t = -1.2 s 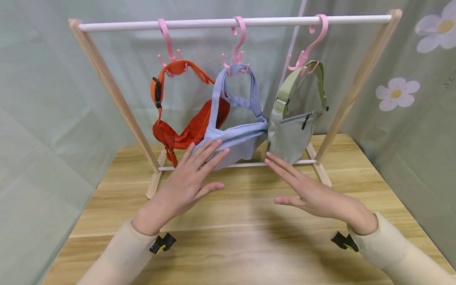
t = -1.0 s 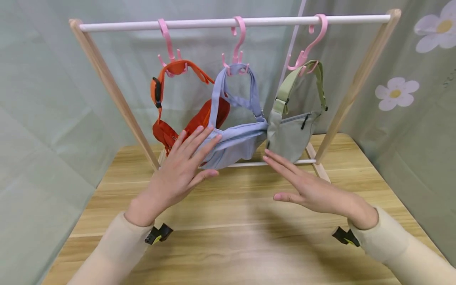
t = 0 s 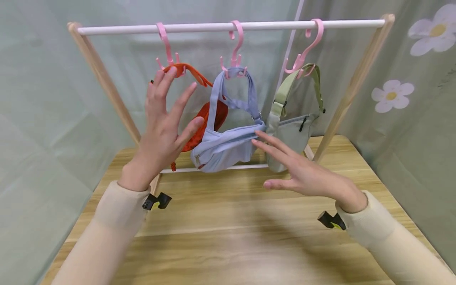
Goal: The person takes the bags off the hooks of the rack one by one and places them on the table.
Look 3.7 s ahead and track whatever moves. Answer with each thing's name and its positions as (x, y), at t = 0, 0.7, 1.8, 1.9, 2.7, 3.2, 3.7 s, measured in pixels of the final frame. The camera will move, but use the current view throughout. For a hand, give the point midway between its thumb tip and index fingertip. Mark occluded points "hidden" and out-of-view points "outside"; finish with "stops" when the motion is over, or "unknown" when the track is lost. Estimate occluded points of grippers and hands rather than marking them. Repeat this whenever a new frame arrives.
left hand: (191, 102) (180, 69) (174, 32) (173, 30) (164, 26) (162, 27) (161, 28)
right hand: (252, 163) (248, 149) (242, 138) (239, 137) (213, 111) (187, 85) (172, 72)

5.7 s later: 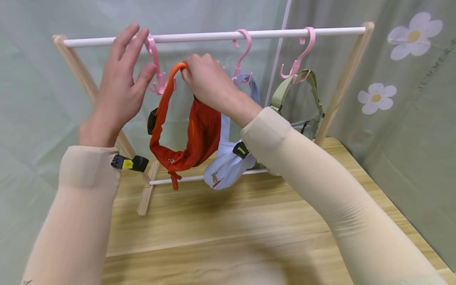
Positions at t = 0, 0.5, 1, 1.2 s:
left hand: (143, 49) (148, 128) (151, 139) (145, 137)
right hand: (176, 73) (177, 72) (183, 68) (189, 65)

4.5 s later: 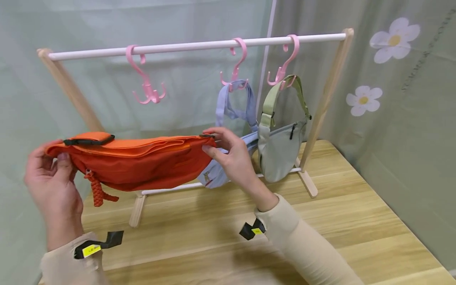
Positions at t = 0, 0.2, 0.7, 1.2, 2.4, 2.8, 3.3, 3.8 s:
orange waist bag: (137, 163) (134, 164) (127, 177) (121, 184) (114, 194) (113, 196) (114, 201) (123, 207)
left hand: (54, 146) (50, 146) (45, 160) (38, 164) (32, 169) (31, 172) (36, 177) (60, 182)
right hand: (195, 141) (194, 142) (190, 155) (184, 166) (178, 175) (176, 178) (173, 184) (174, 189)

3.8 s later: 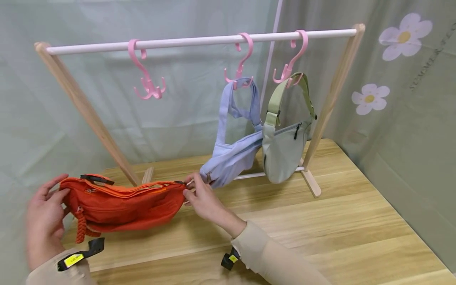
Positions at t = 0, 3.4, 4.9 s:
orange waist bag: (124, 206) (139, 215) (142, 213)
right hand: (175, 188) (173, 201) (202, 160)

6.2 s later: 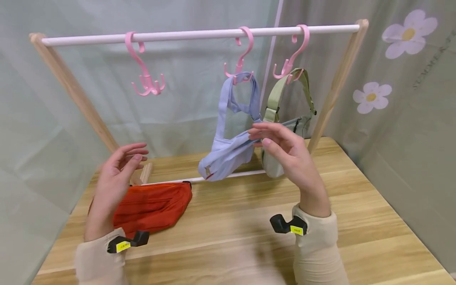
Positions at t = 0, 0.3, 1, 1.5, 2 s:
left hand: (134, 150) (152, 146) (186, 140) (191, 136) (197, 122)
right hand: (250, 134) (256, 131) (269, 112) (261, 72) (240, 42)

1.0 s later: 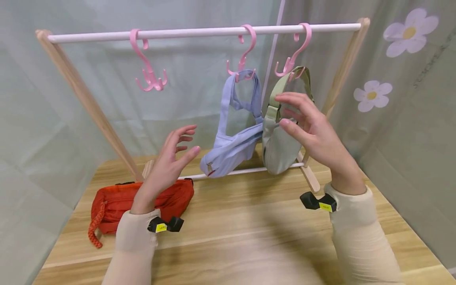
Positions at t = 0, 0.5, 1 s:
left hand: (189, 137) (194, 134) (200, 119)
right hand: (271, 110) (264, 71) (243, 40)

